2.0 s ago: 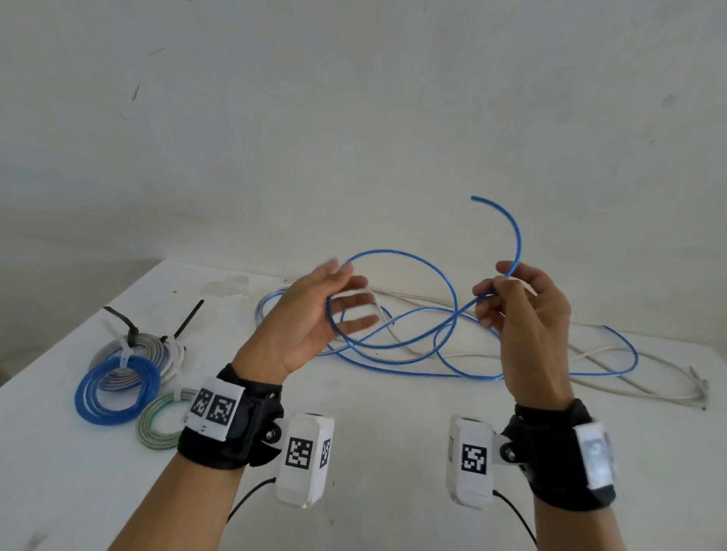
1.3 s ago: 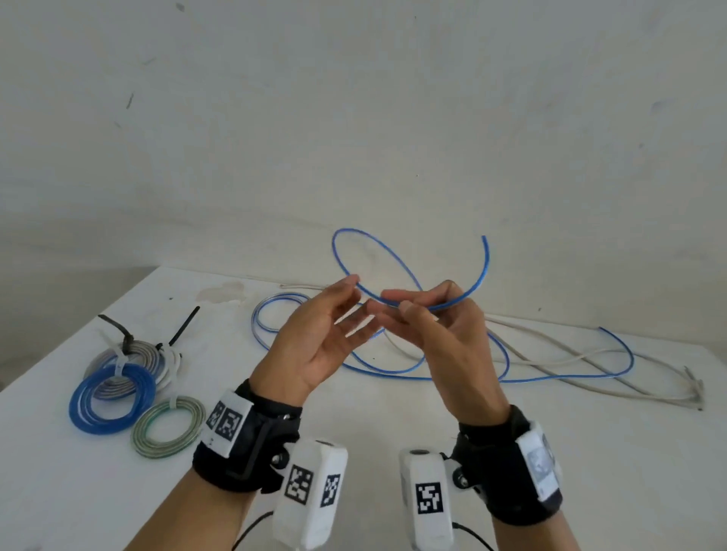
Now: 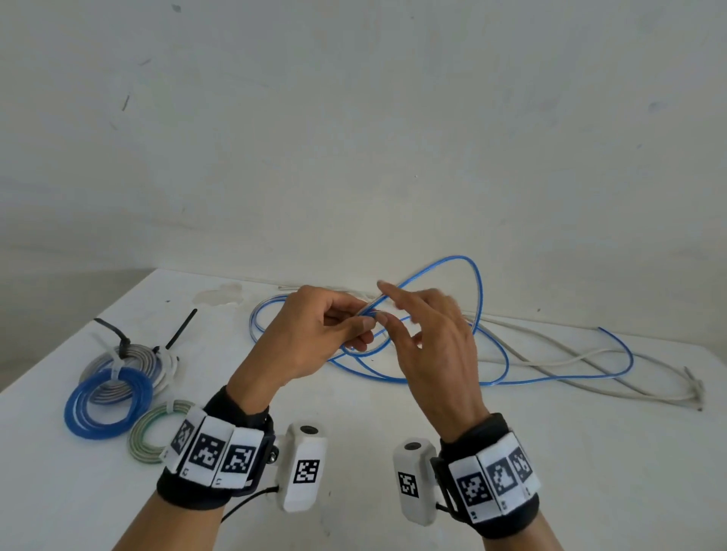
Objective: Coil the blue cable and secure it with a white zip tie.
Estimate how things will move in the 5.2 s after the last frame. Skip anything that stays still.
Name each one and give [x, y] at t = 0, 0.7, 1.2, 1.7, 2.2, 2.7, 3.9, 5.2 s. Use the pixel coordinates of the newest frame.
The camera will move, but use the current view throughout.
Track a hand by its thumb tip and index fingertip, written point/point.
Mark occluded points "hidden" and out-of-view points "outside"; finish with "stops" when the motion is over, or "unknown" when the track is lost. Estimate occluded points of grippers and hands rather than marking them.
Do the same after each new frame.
blue cable: [409, 284] [360, 310] [360, 292] [368, 343] [363, 340] [355, 296] [361, 341] [350, 299]
left hand: [368, 320]/[376, 320] [343, 289]/[358, 286] [334, 272]/[352, 271] [374, 288]/[357, 332] [370, 286]/[381, 325] [332, 255]/[327, 289] [357, 291]/[349, 325] [335, 252]/[323, 291]
right hand: [381, 311]/[381, 279] [396, 319]/[394, 316] [384, 302]/[387, 290] [382, 322]/[375, 313] [380, 308]/[373, 299] [370, 307]/[375, 301] [383, 320]/[375, 305] [372, 307]/[380, 297]

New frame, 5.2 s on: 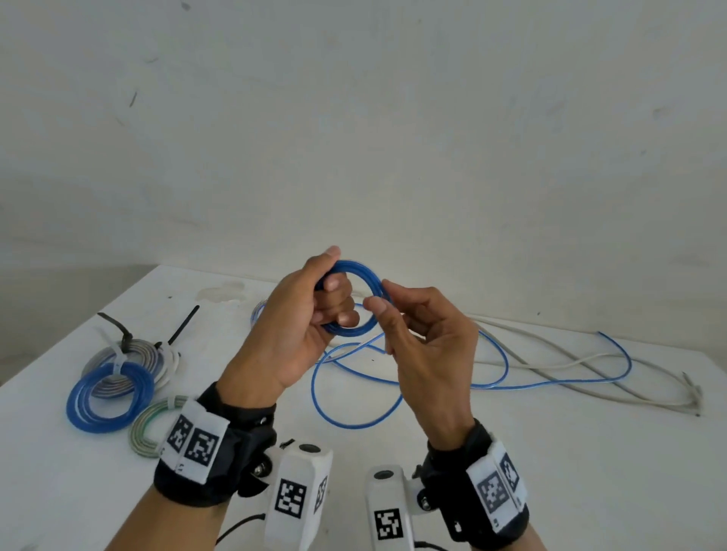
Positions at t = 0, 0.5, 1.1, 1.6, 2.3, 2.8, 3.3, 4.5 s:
blue cable: [352, 298] [361, 323] [371, 329] [364, 306] [367, 326] [365, 297] [364, 321] [373, 341]
left hand: [339, 251]/[326, 290] [359, 274]/[345, 310] [366, 277]/[353, 316] [342, 269]/[340, 300] [364, 277]/[353, 314] [345, 245]/[327, 288] [356, 268]/[338, 308] [378, 301]/[380, 323]
right hand: [374, 306]/[382, 296] [390, 304]/[384, 292] [394, 304]/[386, 295] [400, 295]/[398, 287] [395, 304]/[387, 291] [396, 296]/[394, 276] [396, 304]/[389, 281] [401, 312]/[390, 301]

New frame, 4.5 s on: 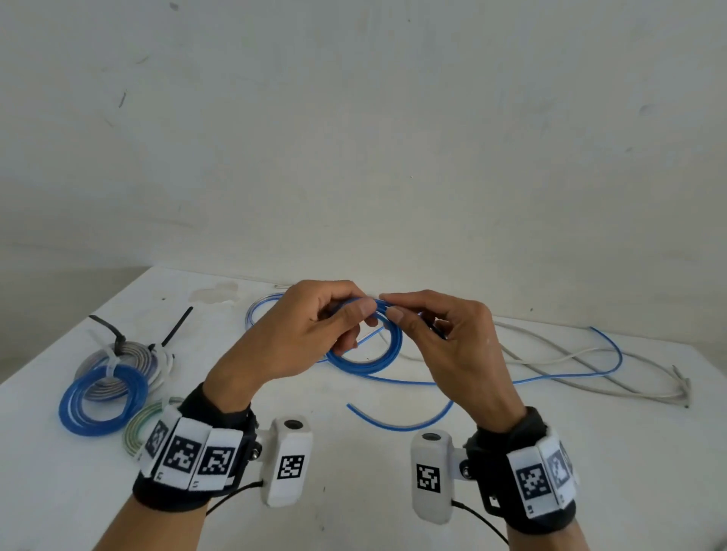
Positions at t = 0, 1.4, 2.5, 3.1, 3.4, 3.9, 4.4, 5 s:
blue cable: [366, 339] [365, 313] [370, 305] [351, 328] [353, 297] [362, 338] [360, 317] [351, 299]
left hand: [371, 299]/[373, 321] [352, 284]/[358, 291] [355, 262]/[375, 288] [348, 262]/[350, 314] [327, 245]/[339, 285] [361, 280]/[365, 324] [338, 270]/[349, 306] [331, 241]/[325, 287]
right hand: [394, 310]/[382, 299] [402, 301]/[399, 273] [399, 292]/[398, 275] [374, 302]/[366, 283] [386, 293]/[385, 265] [390, 309]/[374, 288] [401, 292]/[387, 268] [383, 290]/[379, 261]

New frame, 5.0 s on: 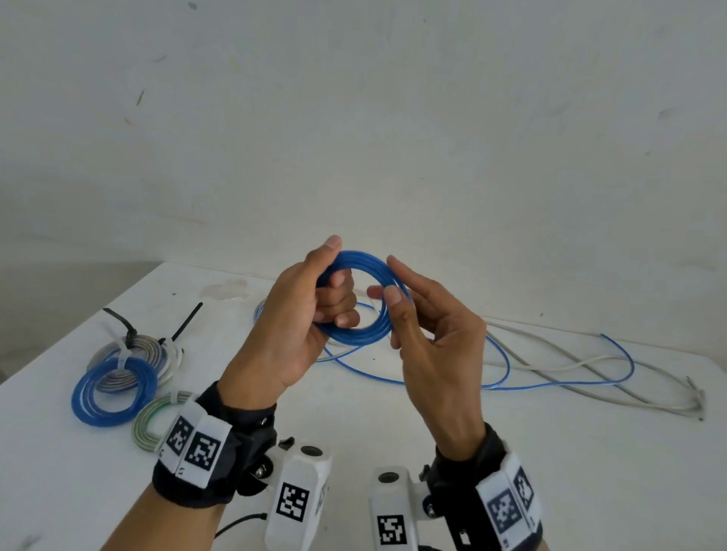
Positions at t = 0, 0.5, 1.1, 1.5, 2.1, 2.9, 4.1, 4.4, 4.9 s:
blue cable: [360, 299] [362, 337] [360, 296] [355, 321] [365, 327] [504, 423] [594, 518] [557, 474] [433, 367]
white zip tie: hidden hidden hidden hidden hidden outside outside outside [478, 354]
left hand: [341, 240]/[335, 286] [375, 272]/[362, 329] [332, 238]/[330, 289] [336, 271]/[353, 315] [366, 272]/[354, 318] [514, 362]/[514, 397] [609, 450]/[603, 495] [561, 414]/[560, 457] [418, 329]/[426, 348]
right hand: [393, 291]/[390, 261] [397, 310]/[373, 283] [404, 289]/[403, 281] [387, 303]/[385, 279] [398, 295]/[398, 292] [528, 398]/[533, 385] outside outside/[720, 507] [466, 307]/[468, 308]

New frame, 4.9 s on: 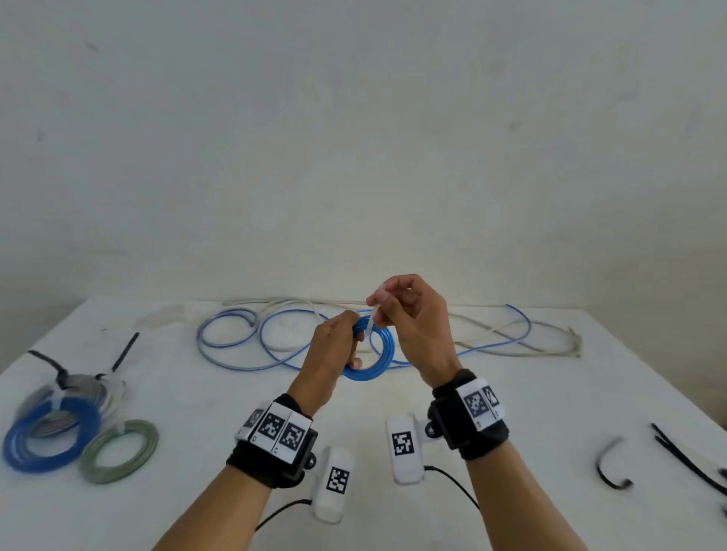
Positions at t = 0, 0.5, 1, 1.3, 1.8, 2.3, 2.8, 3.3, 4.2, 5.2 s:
blue cable: [368, 350] [322, 341] [320, 336] [322, 336] [325, 332] [333, 336] [352, 361] [358, 368] [340, 373] [102, 457]
white zip tie: [373, 318] [324, 310] [327, 320] [329, 319] [335, 306] [343, 304] [366, 324] [372, 321] [352, 321] [109, 409]
left hand: [352, 320]/[360, 334] [312, 308]/[322, 313] [321, 302]/[331, 306] [323, 302]/[331, 308] [327, 303]/[330, 312] [341, 306]/[341, 317] [355, 331]/[352, 344] [371, 328]/[364, 350] [351, 328]/[349, 344] [76, 440]/[84, 424]
right hand: [383, 294]/[385, 294] [340, 313]/[341, 311] [343, 316]/[340, 320] [344, 315]/[341, 319] [343, 317]/[344, 307] [351, 305]/[342, 302] [379, 295]/[378, 297] [386, 291]/[387, 299] [380, 288]/[377, 293] [139, 430]/[158, 413]

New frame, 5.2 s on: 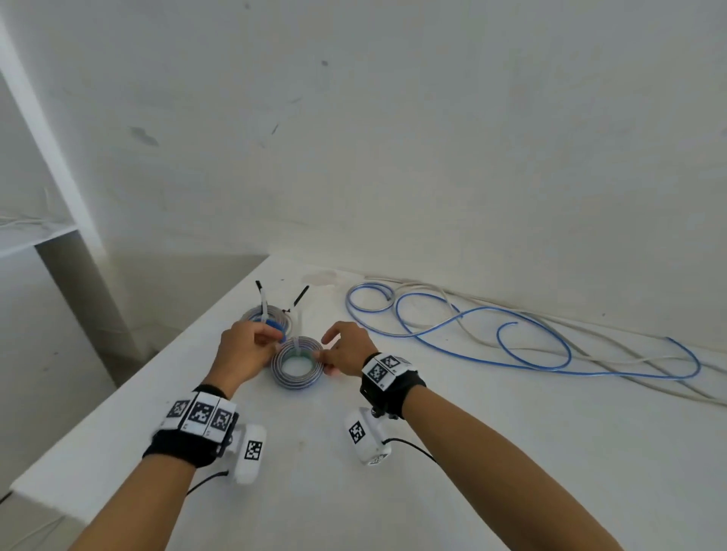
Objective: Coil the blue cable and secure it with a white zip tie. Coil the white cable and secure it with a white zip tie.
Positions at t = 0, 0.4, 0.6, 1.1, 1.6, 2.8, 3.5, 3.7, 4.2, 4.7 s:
white cable: [483, 342] [483, 342] [483, 342] [474, 321] [517, 232] [559, 198] [450, 253] [454, 249] [499, 250] [499, 254]
left hand: [276, 350]/[281, 341] [307, 331]/[307, 331] [371, 331]/[364, 332] [437, 355]/[431, 333] [490, 262]/[488, 251] [414, 232]/[426, 249] [390, 245]/[403, 254] [402, 255]/[413, 256] [455, 257]/[445, 244] [455, 267]/[453, 291]
right hand: [313, 356]/[326, 347] [337, 346]/[346, 348] [389, 339]/[399, 319] [469, 329]/[468, 329] [540, 235]/[530, 238] [577, 301]/[581, 303] [479, 283]/[467, 285] [447, 296]/[451, 286] [488, 280]/[481, 287] [518, 271]/[494, 286]

